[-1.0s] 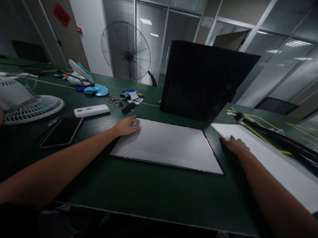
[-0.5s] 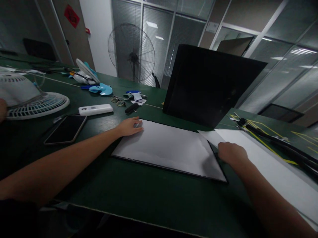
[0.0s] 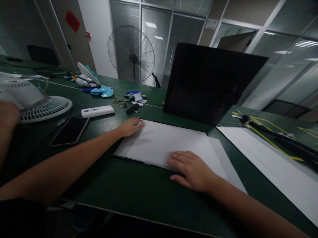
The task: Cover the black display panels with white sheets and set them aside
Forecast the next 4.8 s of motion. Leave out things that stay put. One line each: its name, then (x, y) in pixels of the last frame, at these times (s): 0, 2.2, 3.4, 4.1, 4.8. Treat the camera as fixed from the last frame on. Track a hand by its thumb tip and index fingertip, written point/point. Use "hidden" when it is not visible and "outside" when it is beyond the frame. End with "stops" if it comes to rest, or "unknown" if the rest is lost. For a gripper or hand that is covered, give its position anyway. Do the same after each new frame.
opaque white sheet: hidden (276, 165) (275, 168) (257, 168) (178, 147)
translucent white sheet: (273, 165) (249, 161) (169, 146) (169, 146) hidden
translucent white sheet: (186, 152) (167, 146) hidden hidden hidden
left hand: (145, 125)/(143, 122) (145, 131)/(145, 123) (140, 126)/(144, 123) (143, 128)/(144, 123) (143, 129)/(143, 120)
right hand: (170, 178)/(166, 161) (212, 144)/(214, 146) (221, 138)/(226, 133) (216, 147)/(217, 149) (173, 176)/(163, 156)

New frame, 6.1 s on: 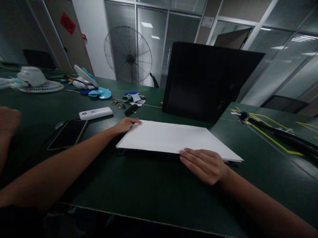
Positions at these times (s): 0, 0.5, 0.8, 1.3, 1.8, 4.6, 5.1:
black display panel: (173, 141) (180, 135) (181, 135) (198, 129) (249, 138) (169, 146) (169, 146)
opaque white sheet: (173, 138) (180, 132) (181, 133) hidden hidden hidden (189, 145)
left hand: (134, 125)/(142, 123) (141, 128)/(148, 123) (142, 127)/(148, 123) (142, 128)/(145, 122) (141, 128)/(145, 125) (147, 136)/(151, 128) (145, 128)/(147, 120)
right hand: (189, 164)/(180, 161) (195, 151)/(191, 147) (195, 148)/(191, 144) (222, 131)/(225, 125) (263, 129)/(270, 131) unknown

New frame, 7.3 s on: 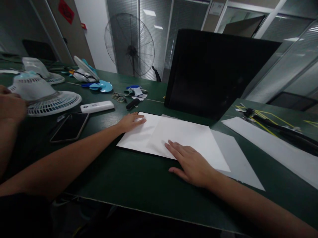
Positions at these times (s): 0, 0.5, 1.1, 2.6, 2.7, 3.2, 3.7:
translucent white sheet: (201, 147) (201, 147) (184, 140) (172, 138) (172, 138) hidden hidden
translucent white sheet: (276, 147) (276, 147) (276, 147) (281, 159) (280, 158) (207, 146) (192, 140)
left hand: (147, 121)/(144, 117) (144, 119)/(143, 115) (150, 126)/(153, 120) (146, 126)/(146, 119) (146, 126)/(146, 119) (146, 122)/(147, 119) (147, 125)/(146, 116)
right hand: (170, 170)/(165, 146) (179, 154)/(178, 140) (178, 156)/(177, 138) (242, 134)/(245, 137) (238, 134)/(241, 137) (174, 160)/(175, 146) (184, 146)/(186, 138)

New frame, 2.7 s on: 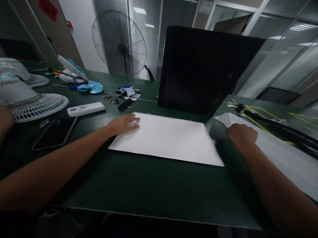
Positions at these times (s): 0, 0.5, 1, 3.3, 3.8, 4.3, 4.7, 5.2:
translucent white sheet: (268, 149) (198, 143) (184, 138) hidden hidden hidden hidden hidden
translucent white sheet: hidden (265, 138) (265, 138) (179, 140) (167, 137) (163, 136) (165, 137) (165, 138)
right hand: (230, 129)/(233, 131) (168, 159)/(168, 145) (177, 144)/(180, 136) (170, 163)/(163, 151) (177, 150)/(174, 141) (173, 162)/(169, 143) (170, 162)/(166, 145) (174, 160)/(169, 158)

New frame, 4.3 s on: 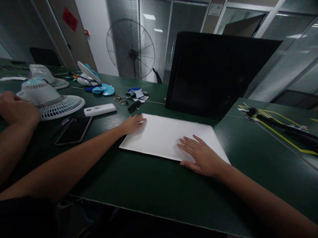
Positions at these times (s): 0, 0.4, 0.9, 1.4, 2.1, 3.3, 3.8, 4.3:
black display panel: hidden hidden hidden (175, 138) (185, 132) hidden (271, 150) (266, 137)
translucent white sheet: (173, 138) (175, 139) (175, 139) (176, 134) (183, 129) hidden hidden hidden
left hand: (142, 124)/(146, 120) (142, 124)/(147, 120) (142, 125)/(147, 120) (138, 120)/(145, 119) (142, 126)/(148, 121) (143, 122)/(143, 111) (145, 122)/(145, 113) (146, 122)/(146, 114)
right hand: (180, 164)/(176, 145) (178, 163)/(174, 146) (182, 162)/(177, 160) (193, 158)/(182, 156) (199, 147)/(193, 142) unknown

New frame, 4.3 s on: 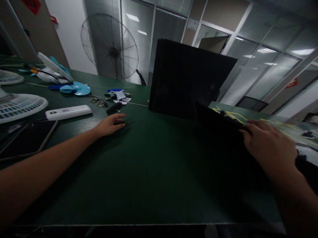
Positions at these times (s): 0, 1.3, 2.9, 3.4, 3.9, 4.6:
black display panel: (229, 136) (158, 146) (158, 146) (158, 146) (158, 146) hidden
translucent white sheet: hidden hidden (251, 149) (240, 144) (218, 151) (155, 142)
left hand: (127, 126)/(127, 117) (129, 131)/(132, 125) (127, 125)/(127, 121) unknown

